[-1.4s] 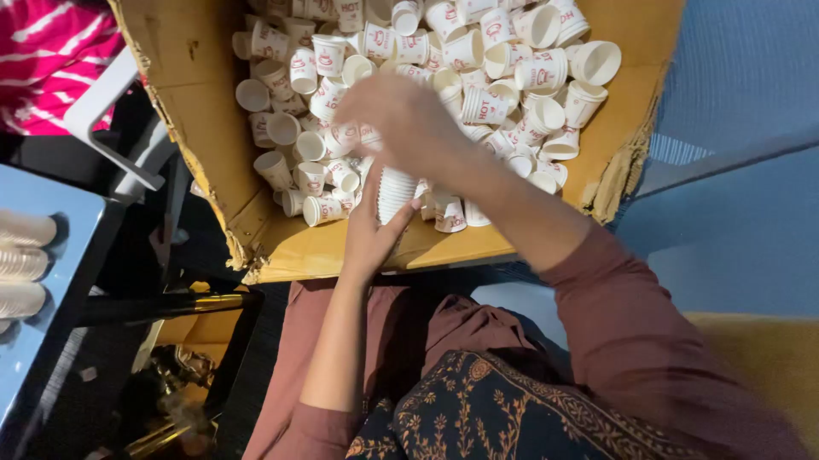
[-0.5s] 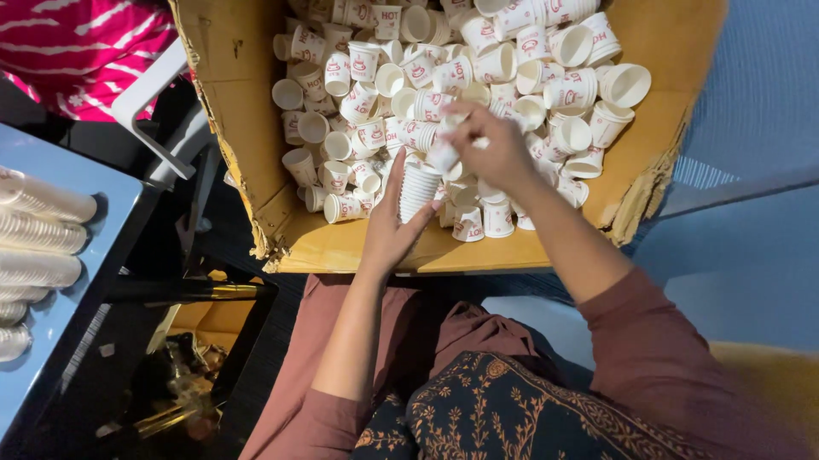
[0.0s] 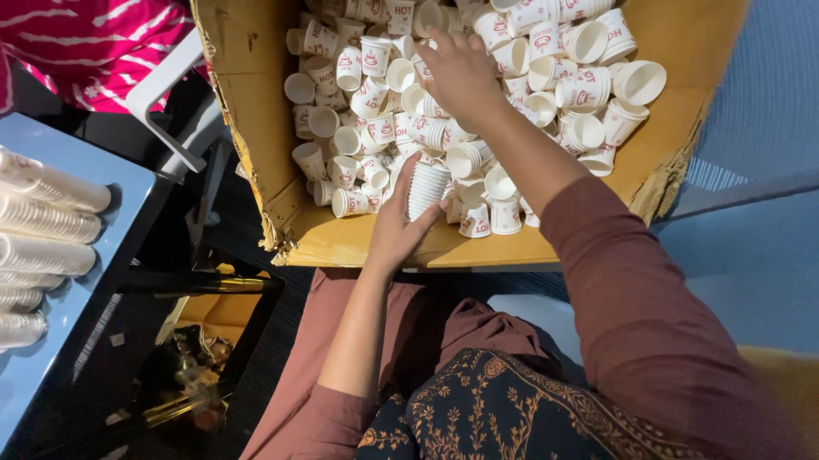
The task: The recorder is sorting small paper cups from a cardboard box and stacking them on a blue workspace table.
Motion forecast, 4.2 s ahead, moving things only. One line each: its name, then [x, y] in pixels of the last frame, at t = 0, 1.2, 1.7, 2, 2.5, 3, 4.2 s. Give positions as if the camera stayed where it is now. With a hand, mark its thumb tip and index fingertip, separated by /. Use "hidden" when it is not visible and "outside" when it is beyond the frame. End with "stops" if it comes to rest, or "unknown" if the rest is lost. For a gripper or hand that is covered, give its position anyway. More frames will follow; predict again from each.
small white paper cup: hidden hidden [469, 107] [464, 93] [492, 70] [428, 143] hidden
left hand: [444, 206]/[415, 152] [434, 200]/[413, 158] [434, 196]/[410, 154] [436, 197]/[412, 155] [429, 193]/[396, 149] [437, 197]/[406, 147] [438, 198]/[411, 152]
right hand: [417, 75]/[410, 39] [414, 90]/[414, 69] [471, 114]/[467, 64] [464, 109]/[463, 68] [462, 88]/[490, 48] [427, 134]/[415, 110] [431, 167]/[425, 154]

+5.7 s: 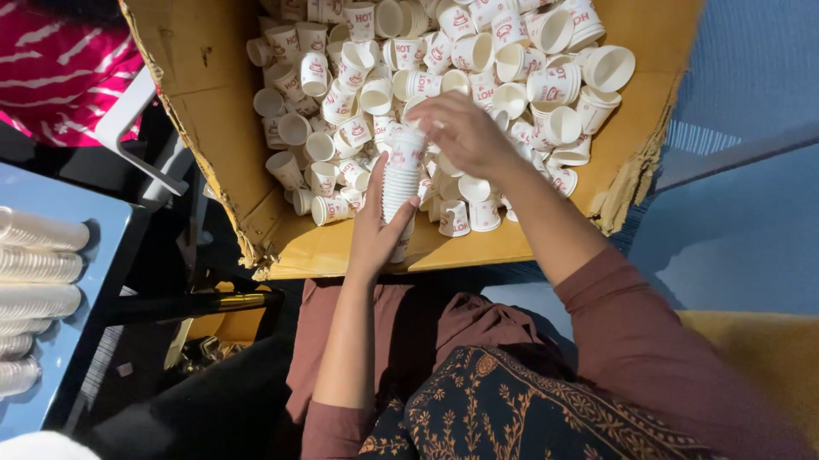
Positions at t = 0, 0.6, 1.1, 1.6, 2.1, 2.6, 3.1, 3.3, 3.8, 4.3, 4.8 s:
tall stack of white paper cups: [401, 194] [391, 198] [373, 192] [419, 198] [421, 198] [424, 196] [402, 192] [400, 198] [392, 197] [393, 198] [395, 204]
small white paper cup: hidden hidden hidden hidden [446, 114] [460, 116] [406, 144] [405, 153] hidden hidden hidden
small white paper cup: hidden hidden hidden hidden hidden hidden hidden hidden hidden [450, 100] [390, 162]
left hand: [414, 200]/[383, 154] [402, 196]/[371, 157] [386, 182]/[346, 153] [435, 204]/[409, 154] [435, 196]/[407, 152] [438, 197]/[409, 156] [417, 206]/[383, 155] [417, 213]/[388, 153] [407, 208]/[377, 160] [407, 208]/[377, 162] [413, 218]/[387, 162]
right hand: [422, 126]/[412, 118] [418, 171]/[401, 155] [430, 234]/[430, 209] [418, 170]/[414, 146] [454, 116]/[445, 106] [470, 129]/[465, 129] [409, 143]/[422, 138] [396, 155]/[389, 148] [439, 124]/[427, 111] [448, 122]/[445, 86] [391, 149]/[380, 138]

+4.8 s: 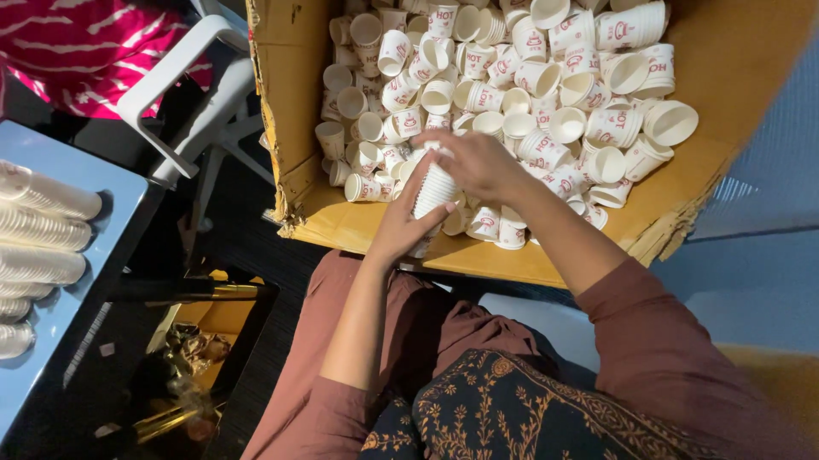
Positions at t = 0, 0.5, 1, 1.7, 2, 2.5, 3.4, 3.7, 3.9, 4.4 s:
tall stack of white paper cups: [434, 194] [426, 189] [425, 186] [407, 214] [404, 224] [382, 220] outside outside outside outside
small white paper cup: hidden [479, 134] [483, 125] [410, 165] hidden hidden hidden hidden hidden hidden
left hand: [450, 209]/[429, 155] [442, 198]/[413, 150] [441, 198]/[411, 151] [404, 185]/[399, 149] [389, 175]/[395, 150] [384, 244]/[341, 203] outside outside outside [8, 446]/outside
right hand: [439, 141]/[428, 130] [479, 140]/[477, 121] [483, 133]/[484, 108] [421, 245]/[390, 146] [406, 253]/[378, 186] [400, 244]/[378, 197] [427, 174]/[405, 155] [429, 150]/[423, 149] [438, 151]/[434, 155] [448, 202]/[422, 171]

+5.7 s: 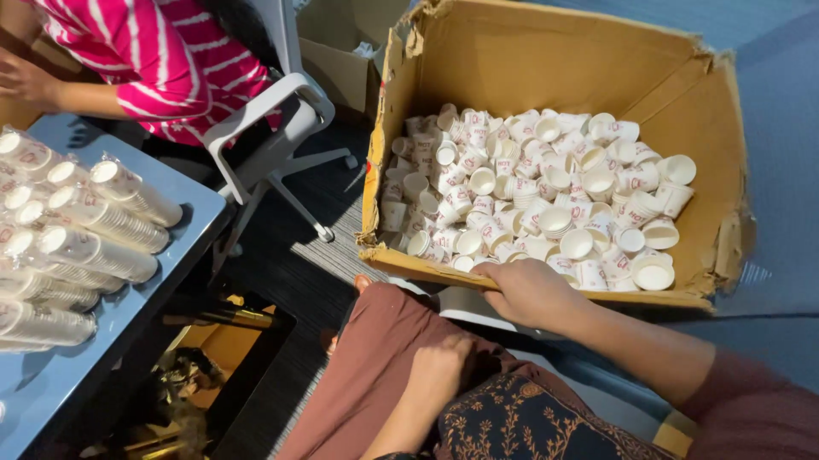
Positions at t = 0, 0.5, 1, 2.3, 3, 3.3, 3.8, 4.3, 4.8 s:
large cardboard box of loose cups: [550, 166] [546, 149] [535, 170] stops
small white paper cup: hidden hidden hidden hidden hidden hidden [499, 189] [464, 210] hidden
left hand: [459, 351]/[463, 340] [467, 250]/[469, 241] [455, 261]/[444, 244] [458, 262]/[433, 221] [453, 268]/[423, 205] [452, 265]/[428, 237] [450, 264]/[426, 225] [450, 269]/[427, 210] [457, 262]/[432, 237]
right hand: [488, 295]/[477, 272] [469, 317]/[456, 303] [534, 134]/[538, 99] [464, 259]/[420, 232] [457, 246]/[449, 235] [475, 211]/[465, 187] [496, 183]/[509, 174] [474, 201]/[468, 196] [500, 194]/[497, 185]

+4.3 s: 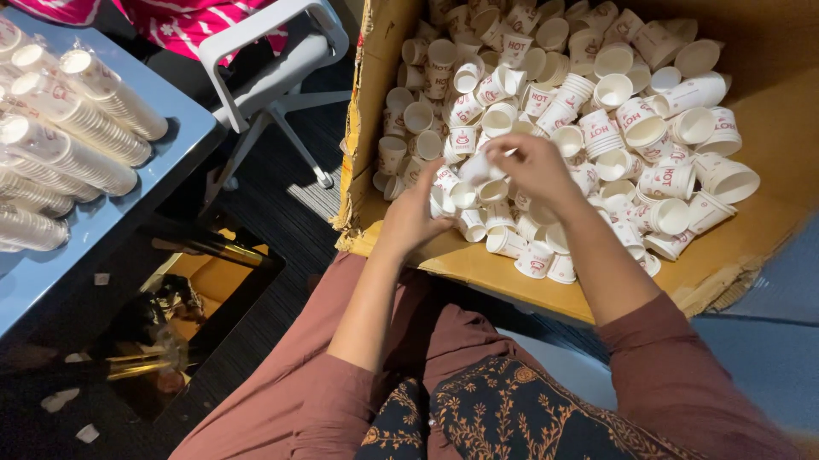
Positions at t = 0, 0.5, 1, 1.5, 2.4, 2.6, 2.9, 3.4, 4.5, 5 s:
left hand: [453, 226]/[440, 160] [462, 220]/[441, 191] [454, 211]/[442, 153] [460, 217]/[439, 188] [457, 215]/[439, 149] [460, 216]/[450, 173] [458, 218]/[440, 181] [456, 217]/[444, 157] [461, 218]/[446, 183] [463, 217]/[445, 182]
right hand: [490, 159]/[485, 153] [517, 159]/[515, 149] [429, 213]/[423, 185] [528, 136]/[540, 113] [441, 198]/[433, 168] [466, 170]/[469, 129] [512, 159]/[524, 126] [436, 202]/[424, 171] [505, 143]/[519, 118] [476, 174]/[486, 125]

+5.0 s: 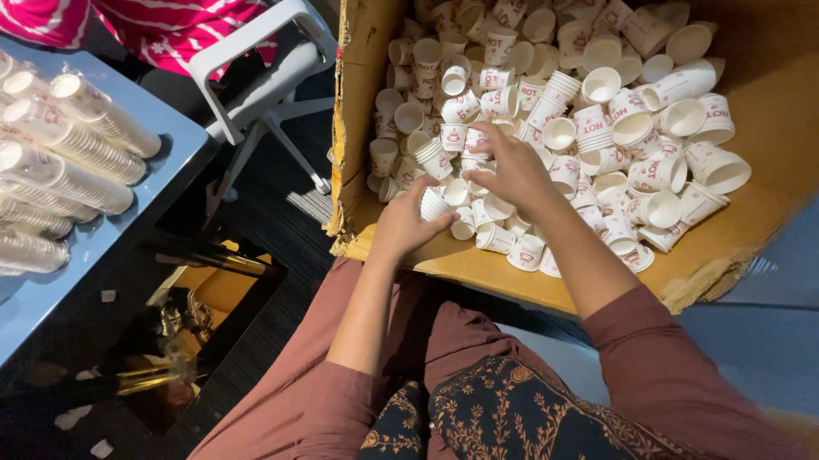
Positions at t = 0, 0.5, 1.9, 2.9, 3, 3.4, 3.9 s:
small white paper cup: [476, 156] [458, 156] hidden hidden hidden hidden hidden
left hand: [457, 217]/[437, 182] [455, 215]/[431, 183] [445, 213]/[423, 163] [454, 212]/[435, 172] [452, 212]/[434, 173] [455, 212]/[426, 151] [452, 212]/[439, 166]
right hand: [468, 173]/[475, 123] [475, 164]/[466, 135] [428, 191]/[420, 157] [488, 160]/[488, 120] [474, 175]/[473, 134] [464, 154]/[473, 116] [499, 130]/[523, 105]

